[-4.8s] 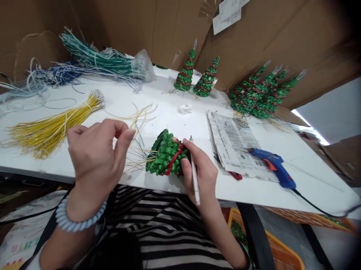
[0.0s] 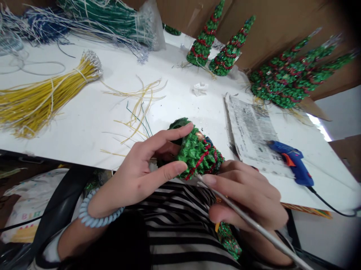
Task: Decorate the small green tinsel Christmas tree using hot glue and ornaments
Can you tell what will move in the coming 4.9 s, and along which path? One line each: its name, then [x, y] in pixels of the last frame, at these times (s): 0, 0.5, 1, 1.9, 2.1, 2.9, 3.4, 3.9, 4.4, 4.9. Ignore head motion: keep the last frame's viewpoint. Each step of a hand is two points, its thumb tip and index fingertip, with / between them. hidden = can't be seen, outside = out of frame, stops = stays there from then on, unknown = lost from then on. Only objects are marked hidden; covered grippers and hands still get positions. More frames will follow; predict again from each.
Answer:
white pen-shaped craft knife: [248, 219] [236, 203] [236, 185] [215, 174] [215, 173] [213, 171] [212, 170] [213, 169] [215, 169] [217, 171]
left hand: [188, 165]/[195, 127] [189, 164]/[197, 127] [193, 161]/[197, 121] [202, 178]/[213, 129] [201, 177]/[212, 129] [201, 178]/[212, 129] [201, 179]/[216, 129] [202, 178]/[212, 127] [201, 181]/[207, 126] [202, 179]/[207, 124]
right hand: [213, 218]/[202, 179] [262, 229]/[241, 202] [288, 246]/[248, 187] [229, 175]/[223, 175] [225, 169]/[224, 177] [216, 166]/[218, 172] [214, 162]/[215, 170] [214, 162]/[215, 170] [213, 167]/[217, 169] [230, 181]/[229, 179]

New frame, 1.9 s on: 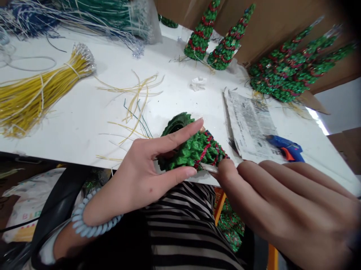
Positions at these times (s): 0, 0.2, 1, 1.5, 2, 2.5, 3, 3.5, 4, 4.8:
left hand: [200, 174]/[211, 122] [198, 173]/[210, 123] [199, 174]/[210, 122] [199, 175]/[214, 122] [200, 174]/[210, 121] [199, 177]/[205, 120] stops
right hand: [227, 171]/[221, 170] [223, 164]/[223, 173] [214, 161]/[216, 167] [212, 158]/[213, 166] [212, 157]/[214, 166] [211, 162]/[216, 165] [228, 176]/[227, 175] [220, 172]/[230, 189] [213, 170]/[217, 178] [210, 169]/[217, 177]

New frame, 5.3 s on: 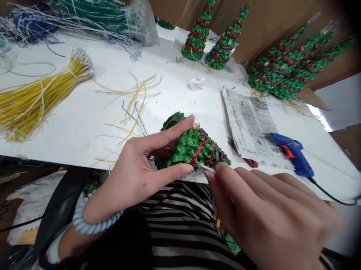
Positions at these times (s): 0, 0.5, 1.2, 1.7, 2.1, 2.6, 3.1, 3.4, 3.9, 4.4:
small green tinsel Christmas tree with red garland: [191, 147] [191, 147] [191, 146] [191, 147] [199, 150] [195, 139] [190, 146] stops
white pen-shaped craft knife: [210, 170] [210, 169] [207, 169] [205, 169] [212, 172] [212, 164] [250, 151] [253, 147] [242, 147] [239, 149]
left hand: [194, 171]/[200, 118] [193, 170]/[197, 117] [192, 170]/[197, 116] [195, 171]/[200, 119] [200, 176]/[209, 125] [193, 158]/[208, 147] [136, 108]/[135, 129] [96, 89]/[98, 89] [128, 96]/[125, 89] [140, 85]/[138, 79]
right hand: [211, 172]/[220, 186] [211, 172]/[215, 182] [207, 170]/[211, 177] [202, 167]/[204, 170] [208, 171]/[208, 172] [211, 164]/[206, 169] [247, 153]/[239, 161] [255, 149]/[248, 153] [246, 150]/[238, 143] [236, 149]/[230, 146]

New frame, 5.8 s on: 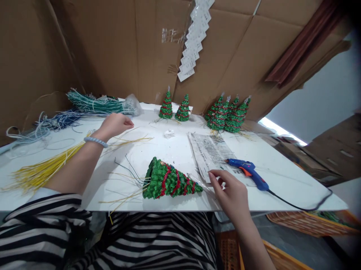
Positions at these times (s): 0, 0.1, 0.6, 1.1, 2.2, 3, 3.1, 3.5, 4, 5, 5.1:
small green tinsel Christmas tree with red garland: [168, 181] [168, 181] [168, 181] [168, 181] [157, 176] [151, 175] [152, 175] [156, 183] stops
yellow wire lead with LED: hidden hidden [187, 186] [201, 218] [248, 214] [219, 221] [214, 216] [218, 215] [222, 225] [193, 253] [192, 252]
left hand: [133, 126]/[131, 127] [131, 122]/[129, 123] [177, 185]/[183, 189] [153, 222]/[167, 222] [137, 185]/[134, 185] [133, 185]/[130, 187] [136, 187]/[132, 187] [139, 186]/[137, 188] stops
right hand: [210, 173]/[208, 177] [210, 174]/[207, 176] [204, 215]/[178, 205] [259, 208]/[229, 204] [210, 181]/[198, 186] [183, 193]/[176, 191] [179, 189]/[172, 187] [181, 189]/[177, 186] [184, 191]/[179, 191] [172, 208]/[167, 208] [171, 208]/[166, 208]

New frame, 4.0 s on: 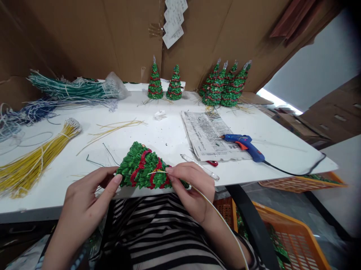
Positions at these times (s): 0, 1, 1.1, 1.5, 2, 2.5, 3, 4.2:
yellow wire lead with LED: [213, 206] [182, 236] [181, 236] [173, 239] [185, 240] [189, 236] [200, 220] [198, 174]
left hand: [122, 176]/[121, 175] [123, 177]/[123, 176] [123, 177]/[123, 177] [125, 180]/[123, 178] [130, 178]/[128, 181] [133, 175]/[123, 183] [133, 173]/[125, 184] [137, 171]/[141, 178]
right hand: [173, 175]/[165, 176] [160, 194]/[155, 194] [158, 193]/[153, 194] [155, 191]/[150, 189] [160, 189]/[156, 187] [161, 192]/[156, 192] [167, 188]/[156, 188] [155, 158]/[152, 160]

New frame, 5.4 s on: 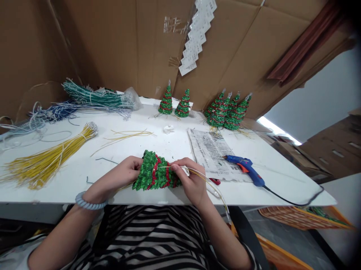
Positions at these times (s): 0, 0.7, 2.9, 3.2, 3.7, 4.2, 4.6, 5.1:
small green tinsel Christmas tree with red garland: hidden [155, 172] [148, 181] [148, 181] [156, 173] stops
yellow wire lead with LED: [205, 178] [195, 179] [131, 147] [128, 159] [133, 163] [131, 167] [128, 172] [127, 172]
right hand: [173, 164]/[170, 169] [150, 183]/[160, 152] [146, 168]/[128, 161] [145, 170]/[125, 164] [171, 173]/[165, 171] [168, 169]/[165, 171] stops

